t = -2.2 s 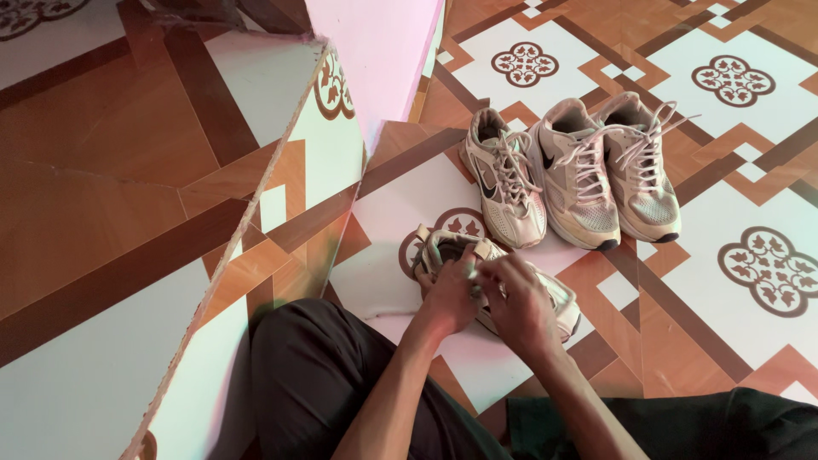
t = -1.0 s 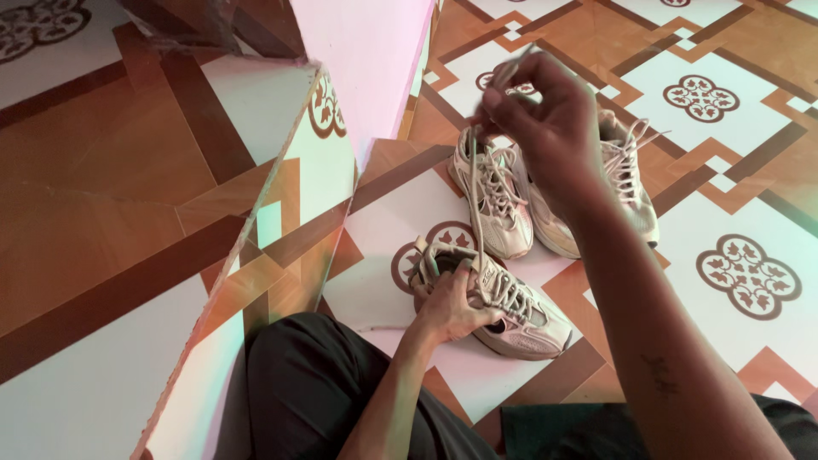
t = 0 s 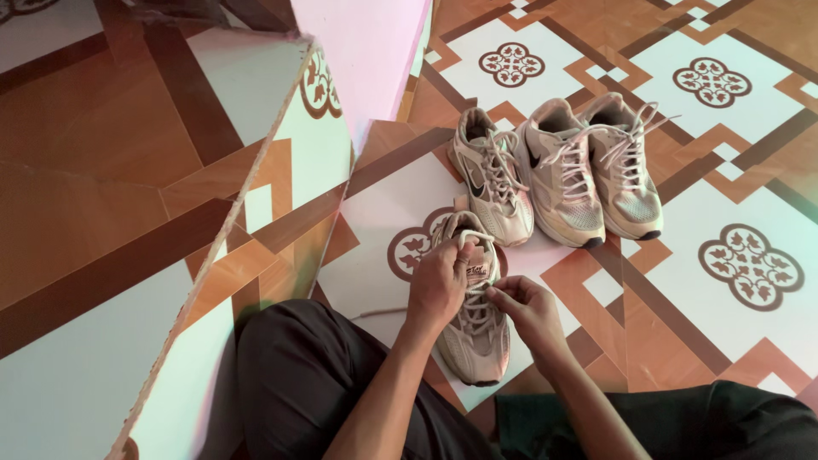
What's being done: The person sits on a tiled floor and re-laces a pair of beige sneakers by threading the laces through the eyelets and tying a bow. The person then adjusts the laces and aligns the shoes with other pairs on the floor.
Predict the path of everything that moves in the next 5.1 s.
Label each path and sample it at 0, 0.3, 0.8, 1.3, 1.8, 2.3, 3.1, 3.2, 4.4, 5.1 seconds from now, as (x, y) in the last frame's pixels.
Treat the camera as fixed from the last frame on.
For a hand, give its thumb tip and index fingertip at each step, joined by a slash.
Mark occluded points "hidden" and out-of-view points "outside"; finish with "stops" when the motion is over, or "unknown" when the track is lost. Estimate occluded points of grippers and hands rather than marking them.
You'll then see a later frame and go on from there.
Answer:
beige shoelace: (478, 299) (478, 299) (479, 299) (497, 306) (487, 295) (481, 296) (490, 282) stops
left hand: (471, 241)/(471, 248) (468, 240)/(470, 243) (452, 221)/(465, 228) (494, 317)/(504, 318) (488, 268)/(500, 282) (481, 258)/(478, 260) (481, 257)/(478, 240) (482, 259)/(482, 247) stops
right hand: (492, 291)/(491, 290) (490, 285)/(489, 286) (537, 288)/(531, 282) (570, 258)/(546, 246) (479, 318)/(472, 329) (498, 273)/(502, 269) (491, 257)/(495, 255) (492, 252)/(495, 257) (496, 260)/(492, 257) (500, 260)/(492, 253)

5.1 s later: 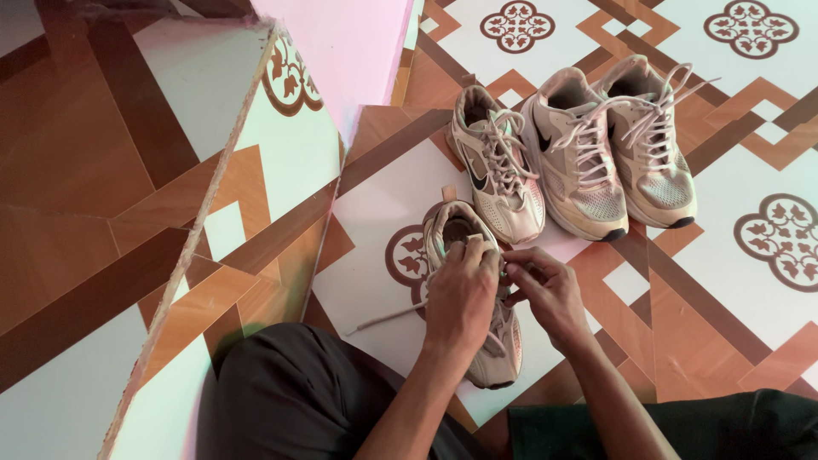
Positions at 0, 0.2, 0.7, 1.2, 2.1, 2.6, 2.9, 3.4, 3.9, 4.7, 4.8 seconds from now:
small beige sneaker with black swoosh: (476, 296) (478, 296) (476, 296) (475, 298) (477, 301) (477, 306) (482, 307) (490, 315) (486, 313) (479, 318) (479, 318)
beige shoelace: (497, 294) (498, 294) (495, 297) (483, 297) (488, 290) (485, 290) (491, 302) (501, 308) (493, 310) (488, 361) (486, 365)
left hand: (487, 271)/(488, 251) (488, 268)/(489, 261) (487, 264)/(492, 260) (474, 251)/(463, 253) (471, 261)/(470, 254) (462, 249)/(463, 241) (451, 277)/(447, 257) (458, 279)/(447, 282) (457, 285)/(445, 291) (488, 350)/(497, 365) (497, 348)/(503, 371)
right hand: (509, 266)/(500, 256) (504, 270)/(501, 259) (505, 272)/(504, 265) (516, 264)/(509, 265) (670, 263)/(655, 269) (808, 282)/outside (552, 292)/(556, 266) (564, 284)/(567, 280) (549, 293)/(531, 291) (534, 355)/(516, 353) (505, 369)/(491, 367)

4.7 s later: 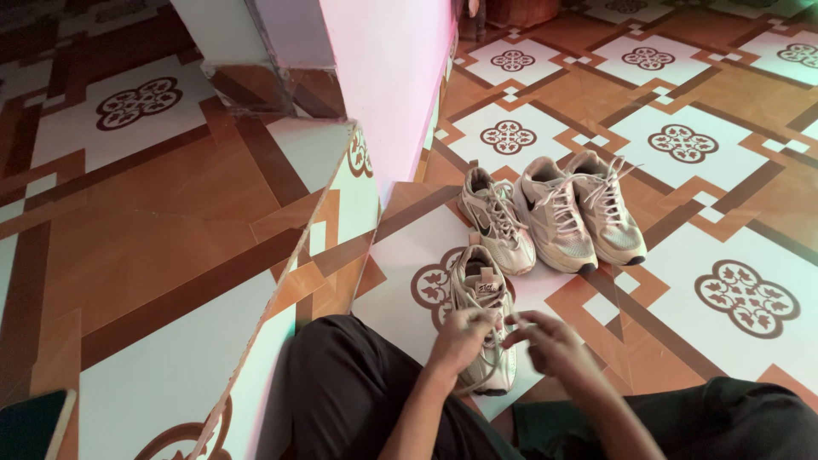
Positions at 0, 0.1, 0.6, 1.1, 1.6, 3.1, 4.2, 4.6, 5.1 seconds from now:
small beige sneaker with black swoosh: (483, 319) (483, 319) (483, 319) (483, 319) (483, 319) (483, 319) (494, 305) (497, 298) (497, 298)
beige shoelace: (492, 327) (490, 329) (492, 324) (496, 317) (497, 312) (492, 293) (500, 293) stops
left hand: (492, 313)/(498, 326) (498, 310)/(503, 329) (493, 313)/(499, 315) (480, 328)/(494, 313) (488, 302)/(490, 294) (489, 275)/(489, 284) (485, 266)/(488, 282) (508, 289)/(512, 287) (509, 286)/(507, 279)
right hand: (524, 324)/(511, 326) (504, 332)/(494, 336) (499, 336)/(503, 330) (508, 325)/(506, 329) (542, 281)/(527, 293) (510, 286)/(526, 302) (555, 265)/(557, 293) (528, 280)/(515, 280) (511, 294)/(512, 283)

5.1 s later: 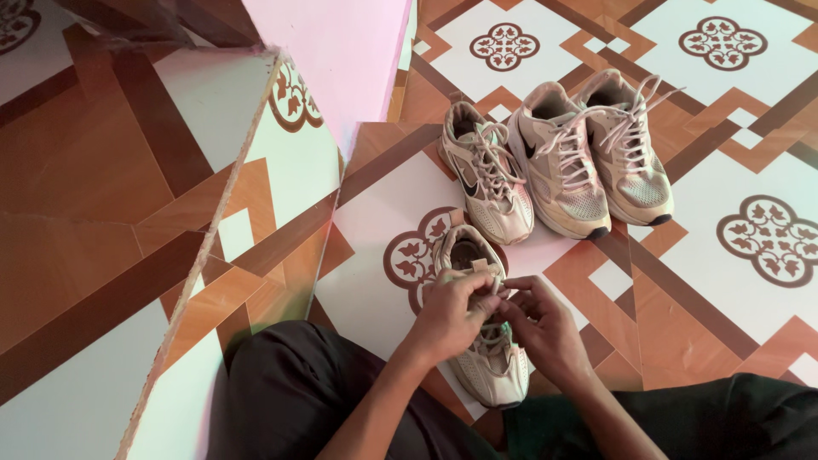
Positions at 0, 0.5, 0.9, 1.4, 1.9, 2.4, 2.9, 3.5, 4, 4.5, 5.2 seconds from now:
small beige sneaker with black swoosh: (481, 318) (481, 318) (481, 318) (481, 318) (481, 318) (492, 312) (492, 316) (450, 322) (413, 288) (416, 281) (412, 280)
small beige sneaker with black swoosh: (487, 175) (487, 175) (487, 175) (487, 175) (487, 175) (487, 175) (487, 175) (487, 175) (487, 175) (499, 214) (486, 271)
beige shoelace: (496, 307) (495, 305) (493, 307) (490, 301) (491, 289) (493, 291) (491, 297) (377, 265) stops
left hand: (499, 299)/(496, 288) (497, 302)/(494, 284) (499, 298)/(493, 295) (485, 288)/(487, 283) (455, 280)/(430, 283) (438, 281)/(414, 285) (443, 276)/(431, 277) (433, 310)/(416, 306) (383, 291)/(378, 287) (407, 309)/(383, 302) (453, 359)/(390, 305)
right hand: (503, 305)/(504, 287) (505, 300)/(503, 297) (506, 302)/(508, 292) (502, 308)/(500, 298) (527, 292)/(527, 288) (538, 286)/(534, 287) (534, 281)/(526, 285) (482, 324)/(484, 287) (488, 237)/(502, 221) (489, 263)/(539, 234) (476, 338)/(544, 291)

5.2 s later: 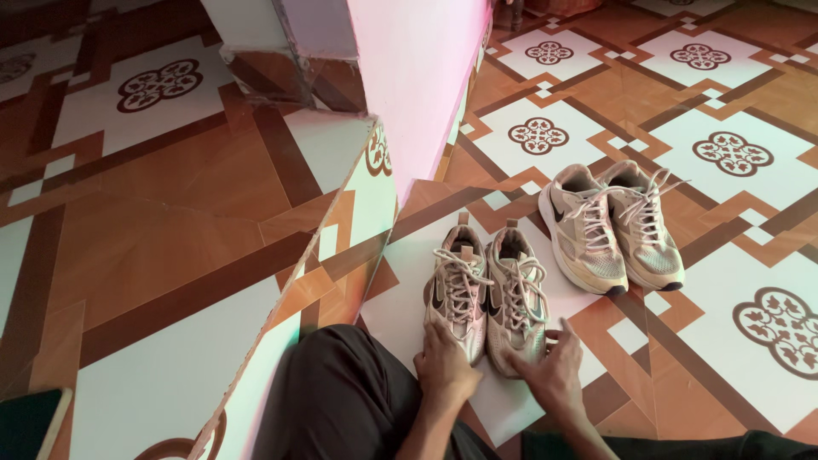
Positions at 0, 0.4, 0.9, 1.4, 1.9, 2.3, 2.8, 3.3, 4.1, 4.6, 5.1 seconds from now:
small beige sneaker with black swoosh: (456, 296) (442, 287) (435, 283) (433, 279) (434, 276) (431, 264) (435, 257) (433, 254) (433, 263) (437, 268) (435, 273)
small beige sneaker with black swoosh: (515, 299) (499, 291) (492, 289) (491, 284) (489, 280) (486, 271) (489, 265) (486, 265) (487, 279) stops
large beige mesh-toe sneaker: (584, 231) (584, 231) (584, 231) (584, 231) (584, 231) (584, 231) (565, 229) (549, 262) (550, 290) (550, 292) (551, 299)
large beige mesh-toe sneaker: (644, 227) (644, 227) (644, 227) (644, 227) (644, 227) (644, 227) (613, 215) (602, 250) (611, 284) (611, 290) (614, 304)
beige shoelace: (459, 277) (459, 277) (459, 277) (434, 254) (450, 235) stops
left hand: (483, 368)/(433, 318) (492, 351)/(424, 315) (499, 348)/(427, 311) (493, 346)/(429, 310) (495, 336)/(431, 305) (499, 323)/(430, 294) (501, 313)/(433, 287) (496, 315)/(433, 283) (435, 290)/(398, 259) (429, 298)/(406, 254) (408, 304)/(409, 267)
right hand: (505, 353)/(563, 320) (507, 352)/(550, 313) (507, 319)/(514, 303) (473, 272)/(473, 273) (499, 311)/(498, 312) (593, 274)/(638, 246) (565, 268)/(609, 226) (541, 303)/(588, 268) (607, 307)/(655, 298) (602, 318)/(637, 306) (636, 342)/(634, 323)

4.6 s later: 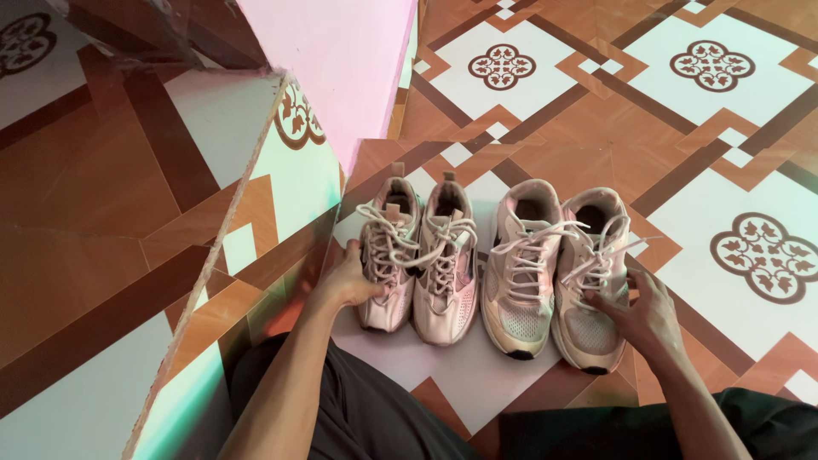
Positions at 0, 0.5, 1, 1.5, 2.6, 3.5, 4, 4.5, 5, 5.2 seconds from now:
small beige sneaker with black swoosh: (390, 256) (387, 263) (397, 271) (394, 276) (396, 246) (398, 236) (391, 238) stops
small beige sneaker with black swoosh: (446, 263) (444, 271) (454, 279) (453, 288) (450, 261) (454, 253) (450, 245) (448, 240) stops
large beige mesh-toe sneaker: (523, 270) (524, 280) (532, 288) (530, 294) (522, 266) (526, 261) (526, 248) (526, 240) stops
large beige mesh-toe sneaker: (593, 280) (596, 296) (605, 300) (599, 298) (590, 266) (597, 260) (595, 249) (592, 242) stops
left hand: (384, 294)/(353, 242) (357, 308)/(357, 258) (355, 310)/(372, 266) (382, 301)/(364, 266) (382, 262)/(358, 255) (443, 326)/(361, 272) (449, 318)/(364, 278) (453, 313)/(365, 278) stops
right hand: (583, 298)/(622, 274) (623, 324)/(620, 294) (631, 328)/(628, 306) (631, 316)/(624, 294) (610, 271)/(617, 260) (549, 350)/(614, 267) (540, 335)/(608, 260) (537, 330)/(606, 256) stops

